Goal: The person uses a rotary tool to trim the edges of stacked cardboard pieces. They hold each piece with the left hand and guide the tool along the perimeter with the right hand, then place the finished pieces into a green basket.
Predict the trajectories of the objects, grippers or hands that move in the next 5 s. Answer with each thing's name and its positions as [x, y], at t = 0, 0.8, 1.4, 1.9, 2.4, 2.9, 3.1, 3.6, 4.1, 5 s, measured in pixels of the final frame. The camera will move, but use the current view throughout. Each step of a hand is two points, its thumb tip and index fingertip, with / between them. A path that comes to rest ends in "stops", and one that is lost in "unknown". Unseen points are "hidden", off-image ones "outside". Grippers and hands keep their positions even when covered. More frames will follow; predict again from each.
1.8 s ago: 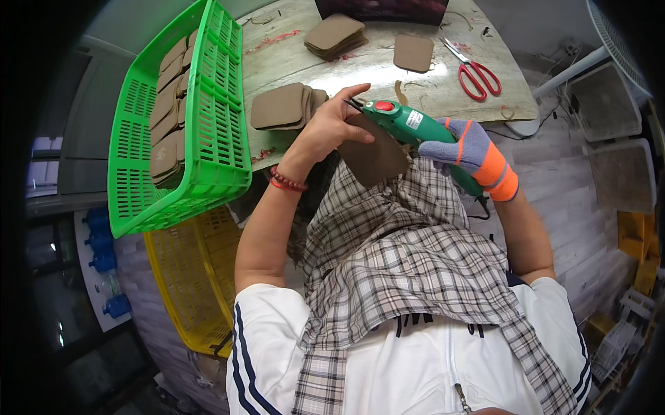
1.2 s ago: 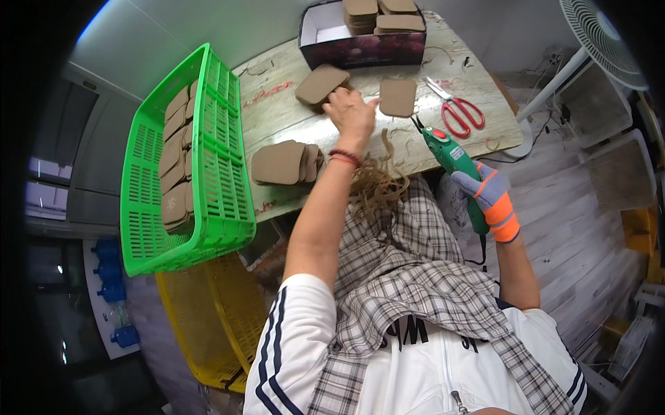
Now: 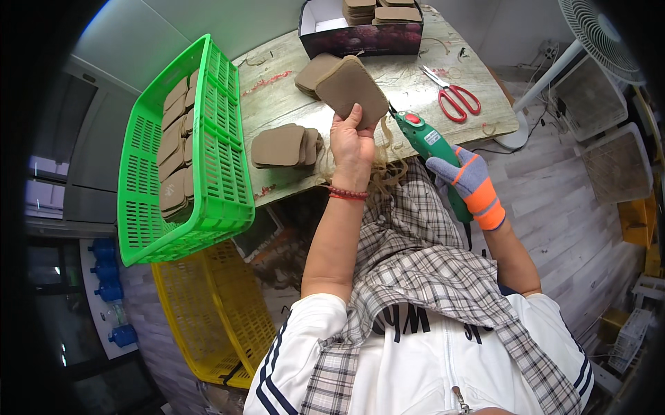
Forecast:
green electric cutter: [436, 148] [459, 151] [442, 157] [433, 162] [429, 169] [418, 156] [426, 150] [443, 148] [451, 151] [442, 141]
stack of brown cardboard pieces: [313, 77] [313, 77] [313, 77] [313, 77] [313, 77] [313, 77] [313, 77] [354, 85] [380, 97] [372, 102]
brown cardboard piece: [352, 92] [377, 132] [375, 161] [348, 155] [363, 167] [318, 158] [275, 147] stops
left hand: [356, 105]/[349, 94] [364, 140]/[368, 126] [363, 163]/[367, 150] [337, 143]/[335, 136] [358, 155]/[359, 147] [305, 146]/[304, 130] [259, 134]/[253, 123] [351, 91]/[339, 81] [373, 108]/[359, 95] [372, 104]/[365, 96]
right hand: [430, 162]/[435, 161] [457, 167]/[458, 163] [440, 175]/[441, 172] [434, 179]/[436, 177] [430, 188]/[430, 180] [419, 175]/[420, 170] [429, 169]/[428, 163] [445, 164]/[448, 162] [450, 162]/[452, 165] [440, 159]/[443, 161]

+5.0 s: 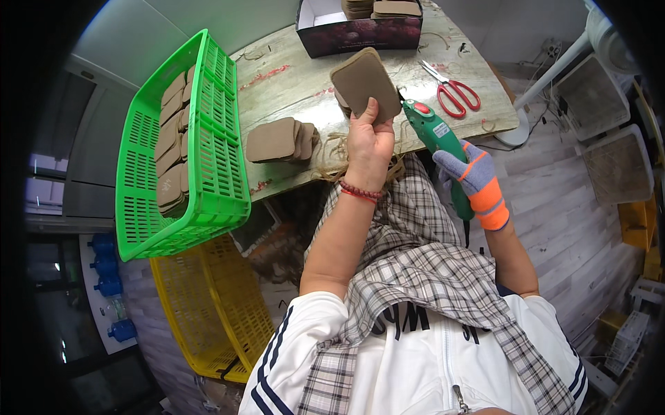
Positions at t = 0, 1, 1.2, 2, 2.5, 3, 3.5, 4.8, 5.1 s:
green electric cutter: [439, 137] [452, 152] [449, 148] [430, 167] [428, 153] [440, 155] [443, 148] [461, 143] [454, 154]
brown cardboard piece: [366, 86] [381, 138] [381, 145] [366, 168] [276, 135] [271, 137] stops
brown cardboard piece: hidden [364, 88] [364, 88] [364, 88] [364, 88] [364, 88] [349, 78] [383, 124] [384, 143]
left hand: [369, 98]/[362, 90] [370, 144]/[373, 127] [370, 151]/[375, 135] [360, 155]/[362, 144] [269, 131]/[264, 118] [354, 96]/[340, 81] [347, 87]/[340, 85] [375, 135]/[374, 116] [371, 151]/[376, 132]
right hand: [437, 155]/[441, 156] [452, 171]/[454, 166] [449, 166]/[450, 162] [432, 186]/[434, 180] [427, 172]/[430, 168] [438, 170]/[443, 167] [440, 162]/[444, 163] [460, 160]/[462, 158] [453, 172]/[455, 166]

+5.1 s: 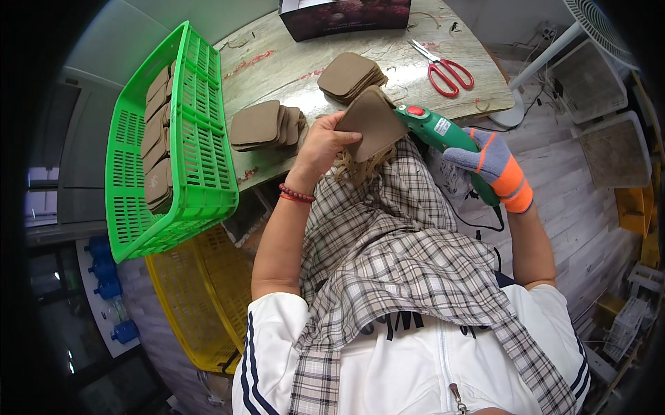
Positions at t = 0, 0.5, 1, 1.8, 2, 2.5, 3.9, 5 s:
green electric cutter: [447, 134] [436, 138] [423, 148] [430, 132] [431, 135] [433, 132] [457, 127] [425, 149]
brown cardboard piece: [372, 124] [346, 139] [351, 151] [252, 122] stops
brown cardboard piece: [346, 74] [346, 74] [346, 74] [346, 74] [346, 74] [338, 62] [370, 104] [348, 144]
left hand: [359, 133]/[364, 114] [337, 134]/[334, 117] [345, 135]/[344, 122] [267, 99]/[255, 80] [335, 82]/[319, 70] [338, 74]/[326, 77] [360, 117]/[359, 97] [339, 129]/[338, 119]
right hand: [446, 153]/[449, 147] [439, 157]/[442, 155] [426, 168]/[428, 162] [430, 151]/[432, 146] [430, 149]/[434, 148] [431, 147]/[435, 147] [455, 145]/[458, 145] [428, 170]/[428, 162]

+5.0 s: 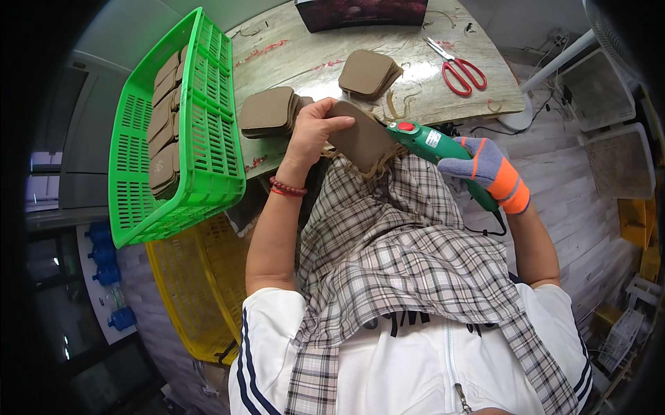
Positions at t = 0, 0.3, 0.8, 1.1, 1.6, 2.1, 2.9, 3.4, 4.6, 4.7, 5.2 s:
green electric cutter: [439, 145] [428, 141] [438, 129] [447, 132] [447, 134] [450, 127] [462, 112] [473, 129] [445, 145] [442, 145] [443, 133]
brown cardboard piece: [362, 136] [369, 156] [250, 111] [263, 108] [263, 108] [263, 108] [263, 108] [263, 108] [263, 108] [263, 108] hidden
brown cardboard piece: [366, 72] [366, 72] [366, 72] [366, 72] [366, 72] [367, 56] [394, 76] [385, 96] [370, 137] [376, 145] [263, 108]
left hand: [352, 120]/[351, 111] [366, 138]/[368, 126] [237, 105]/[232, 99] [331, 78]/[316, 63] [366, 81]/[344, 65] [366, 66]/[356, 62] [393, 87]/[383, 75] [373, 102]/[373, 84] [366, 124]/[366, 111] [372, 132]/[373, 118] [254, 102]/[248, 89]
right hand: [441, 166]/[440, 159] [429, 161]/[430, 153] [441, 149]/[442, 144] [446, 147]/[449, 145] [443, 148]/[448, 146] [447, 141]/[451, 143] [457, 126]/[459, 128] [473, 148]/[474, 147] [446, 164]/[449, 158] [443, 164]/[445, 158] [439, 151]/[443, 147]

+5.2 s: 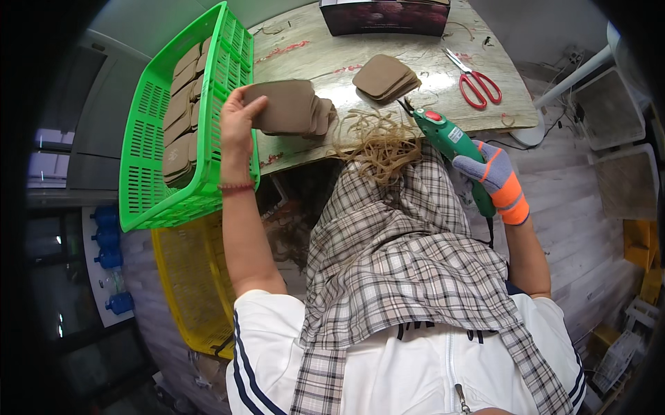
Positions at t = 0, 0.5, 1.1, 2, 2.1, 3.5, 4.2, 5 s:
green electric cutter: [457, 143] [458, 147] [464, 142] [476, 127] [477, 126] [464, 162] [460, 151] [464, 160]
brown cardboard piece: [380, 76] [380, 76] [389, 61] [419, 95] [420, 96] [392, 140] [369, 142] [291, 101]
left hand: [272, 100]/[268, 86] [368, 81]/[352, 64] [383, 77]/[373, 69] [417, 109]/[406, 97] [418, 112]/[407, 98] [378, 125]/[380, 113] [358, 126]/[353, 113] [288, 86]/[275, 70]
right hand: [453, 161]/[457, 157] [454, 162]/[458, 159] [461, 156]/[463, 156] [471, 141]/[473, 140] [473, 141]/[474, 139] [466, 181]/[467, 175] [459, 172]/[460, 162] [461, 178]/[465, 173]

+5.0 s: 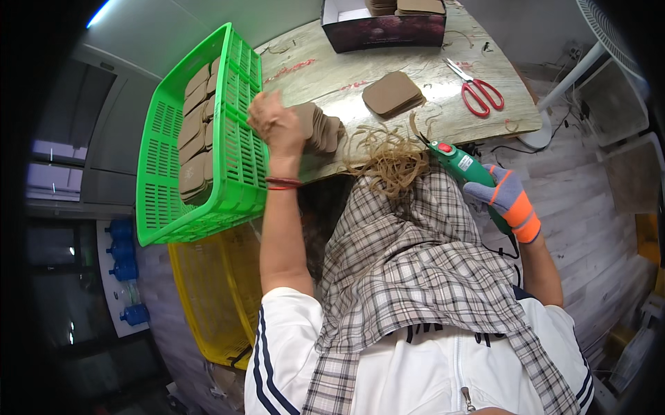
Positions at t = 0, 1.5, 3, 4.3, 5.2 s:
green electric cutter: [469, 169] [470, 140] [473, 163] [467, 158] [468, 156]
brown cardboard piece: [391, 92] [402, 90] [391, 150] [301, 120] [301, 120]
brown cardboard piece: hidden [373, 90] [373, 90] [373, 90] [388, 92]
left hand: [295, 106]/[281, 91] [402, 99]/[390, 87] [379, 136]/[376, 124] [296, 95]/[290, 81] [381, 95]/[372, 94]
right hand: [467, 187]/[471, 182] [465, 155]/[469, 157] [474, 183]/[474, 178] [466, 177]/[469, 173] [465, 170]/[470, 171]

